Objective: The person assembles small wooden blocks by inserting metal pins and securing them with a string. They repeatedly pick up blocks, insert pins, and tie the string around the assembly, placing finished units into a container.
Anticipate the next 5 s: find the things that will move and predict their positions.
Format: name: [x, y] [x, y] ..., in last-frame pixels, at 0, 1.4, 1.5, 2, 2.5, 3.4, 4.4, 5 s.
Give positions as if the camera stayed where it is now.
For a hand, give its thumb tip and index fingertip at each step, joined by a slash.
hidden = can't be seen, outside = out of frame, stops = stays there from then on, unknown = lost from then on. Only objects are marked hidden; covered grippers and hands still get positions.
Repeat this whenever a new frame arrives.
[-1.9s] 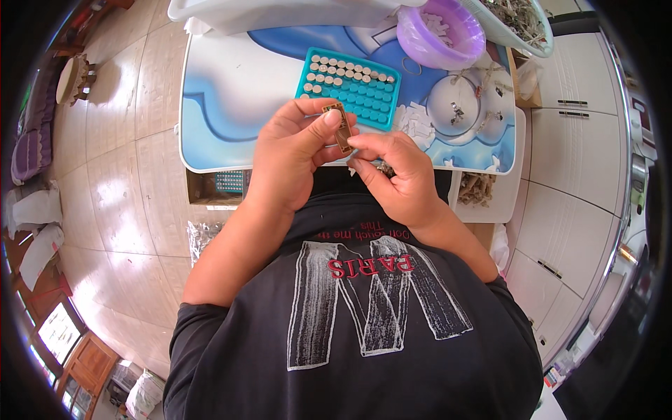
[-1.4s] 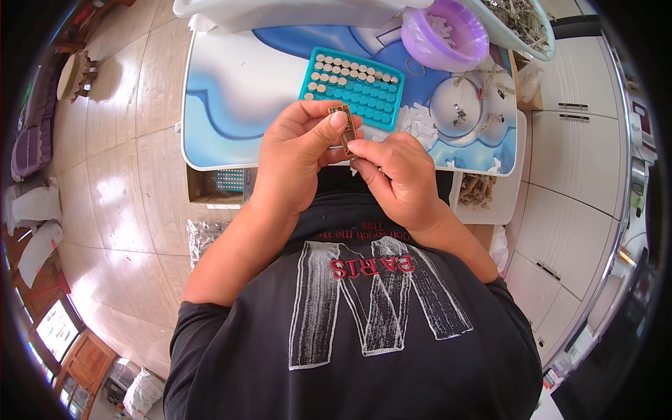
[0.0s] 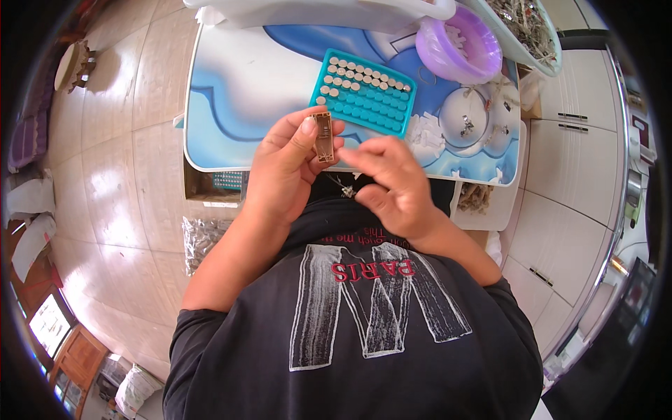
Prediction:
brown plastic casing base: [323, 138] [318, 139] [318, 139] [317, 140] [317, 137] [317, 142] [315, 147] [309, 137]
bundled LED wire with circuit board: [345, 189] [330, 181] [331, 182] [329, 182] [331, 179] [335, 180] [327, 192] [327, 185]
silver button battery: [334, 92] hidden hidden [316, 125] [317, 127] hidden hidden hidden
silver button battery: [324, 90] [324, 91] [325, 90] [314, 122] [315, 123] hidden hidden hidden
silver button battery: [321, 101] [321, 101] [321, 101] [321, 101] [324, 108] [312, 123] hidden hidden
left hand: [307, 116]/[323, 111] [302, 122]/[318, 118] [301, 121]/[318, 118] [304, 122]/[318, 121] [303, 119]/[319, 118] [303, 122]/[319, 123] [311, 127]/[322, 126] [300, 116]/[315, 114]
right hand: [354, 188]/[349, 152] [337, 93]/[336, 84] [336, 93]/[337, 87] [329, 128]/[332, 119] [334, 113]/[337, 104] [319, 126]/[322, 119] [324, 130]/[328, 129] outside

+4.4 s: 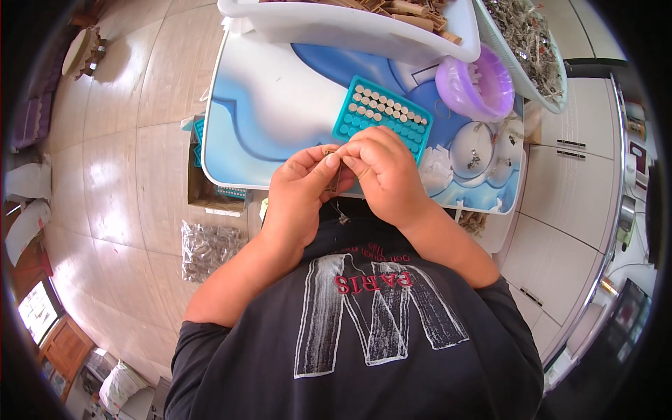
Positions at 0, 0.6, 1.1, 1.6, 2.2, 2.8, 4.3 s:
brown plastic casing base: [334, 172] [330, 163] [338, 163] [356, 166] [361, 164] [363, 162] [372, 181]
brown plastic casing cover: hidden hidden hidden [398, 180] [368, 215] [362, 213] [386, 172]
bundled LED wire with circuit board: [342, 216] [344, 211] [348, 211] [377, 209] hidden hidden [378, 226]
left hand: [332, 152]/[342, 152] [323, 142]/[336, 140] [332, 141]/[348, 140] [350, 144]/[360, 143] [356, 146]/[360, 138] [354, 144]/[358, 135] [372, 163]/[386, 161]
right hand: [345, 158]/[350, 157] [367, 8]/outside outside [410, 175]/[398, 164] [367, 194]/[371, 188] [364, 188]/[364, 186] [378, 197]/[399, 178]

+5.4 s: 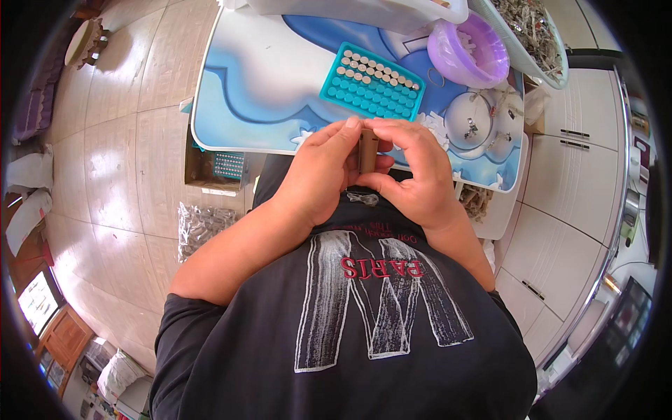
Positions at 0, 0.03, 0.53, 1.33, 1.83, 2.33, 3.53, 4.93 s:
brown plastic casing base: [364, 151] [364, 151] [369, 147] [397, 154] [381, 159] [384, 143] [380, 155] [380, 170]
brown plastic casing cover: [369, 150] [368, 150] [373, 144] [400, 152] [383, 159] [385, 141] [382, 156] [382, 171]
bundled LED wire with circuit board: [362, 198] [362, 198] [364, 196] [353, 198] [346, 199] [358, 186] [373, 187] [362, 206]
small white plastic tab: hidden hidden hidden hidden hidden hidden [396, 150] [397, 168]
left hand: [355, 120]/[380, 131] [357, 121]/[380, 131] [382, 155]/[378, 119] [393, 166]/[389, 147] [380, 149]/[382, 146] [379, 134]/[385, 131] [380, 133]/[394, 138] [389, 148]/[387, 139]
right hand: [363, 178]/[380, 132] [363, 178]/[380, 132] [371, 172]/[386, 124] [421, 152]/[410, 136] [405, 159]/[405, 143] [435, 143]/[442, 143] [399, 154]/[411, 154] [406, 162]/[404, 143]

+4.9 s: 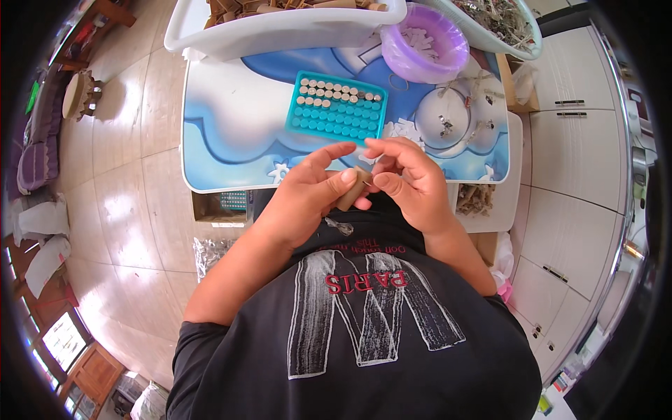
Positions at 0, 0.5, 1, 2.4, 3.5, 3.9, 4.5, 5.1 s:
brown plastic casing base: [352, 189] [536, 181] hidden hidden hidden hidden hidden hidden
brown plastic casing cover: [354, 189] [536, 180] hidden hidden hidden hidden hidden hidden
third bundled LED wire with circuit board: hidden hidden hidden [425, 108] [407, 98] [412, 102] stops
left hand: [353, 167]/[358, 157] outside outside [469, 144]/[467, 153] [457, 144]/[452, 151] stops
right hand: [373, 177]/[370, 159] [551, 183]/[544, 170] [499, 159]/[505, 150] [481, 133]/[478, 123] [466, 147]/[466, 141] [472, 142]/[473, 132] [472, 143]/[471, 134] [471, 145]/[472, 137]

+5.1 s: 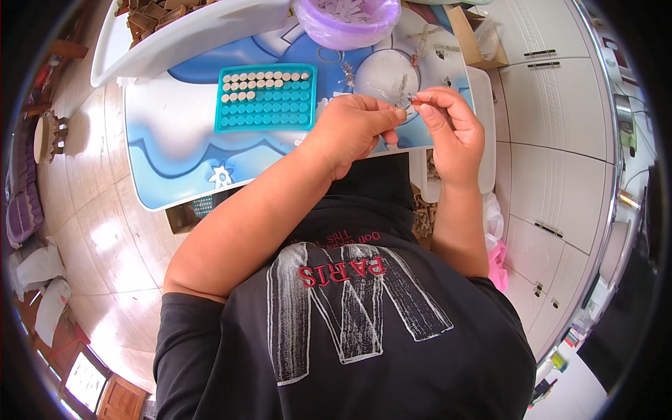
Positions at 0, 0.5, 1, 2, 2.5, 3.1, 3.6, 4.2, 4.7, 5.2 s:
second brown plastic casing base: hidden hidden hidden hidden [323, 151] [296, 179] [282, 177] [285, 181] [265, 156] [256, 146]
second bundled LED wire with circuit board: [405, 97] [407, 99] [410, 102] [462, 98] [369, 167] [312, 230] [305, 235] [300, 230] [289, 212] [277, 193]
left hand: [404, 112]/[400, 122] [405, 112]/[400, 121] [406, 115]/[398, 121] [403, 109]/[396, 115] [362, 152]/[363, 133] [284, 144]/[307, 153] [244, 128]/[292, 131] [278, 153]/[289, 133] [256, 138]/[251, 119] [238, 128]/[236, 115]
right hand: [421, 106]/[420, 97] [422, 110]/[418, 100] [430, 104]/[425, 91] [470, 100]/[470, 90] [377, 145]/[376, 140] [325, 147]/[331, 143] [294, 158]/[298, 151] [290, 160]/[299, 154] [273, 199]/[286, 187] [294, 211]/[292, 200]

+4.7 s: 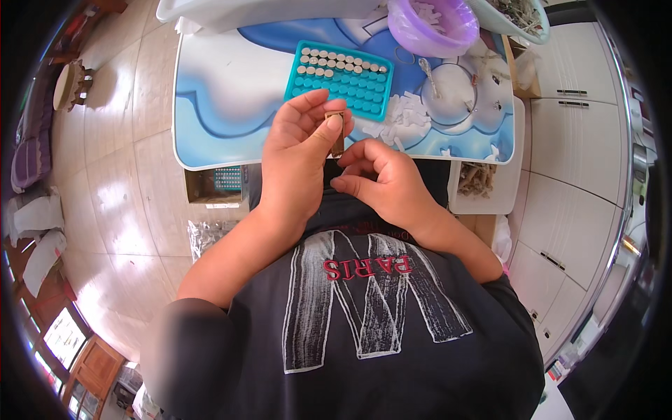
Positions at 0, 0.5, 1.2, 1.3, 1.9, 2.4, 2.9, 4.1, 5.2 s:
second brown plastic casing base: [336, 134] [329, 123] [338, 126] [338, 127] [340, 128] [342, 141] [336, 156] [325, 128] [326, 126]
second bundled LED wire with circuit board: [348, 194] [340, 174] [363, 183] [360, 188] [356, 184] [349, 177] [339, 187] [338, 166] [342, 164]
left hand: [332, 115]/[326, 96] [316, 101]/[312, 88] [329, 105]/[322, 90] [330, 105]/[323, 90] [329, 107]/[324, 95] [334, 118]/[328, 105] [332, 135]/[336, 130] [316, 120]/[320, 108] [318, 119]/[322, 109]
right hand: [336, 179]/[347, 170] [349, 195]/[351, 183] [348, 157]/[356, 146] [346, 158]/[352, 145] [342, 162]/[341, 150] [350, 147]/[354, 138] [345, 133]/[351, 130] [338, 113]/[340, 106] [365, 77]/[366, 68]

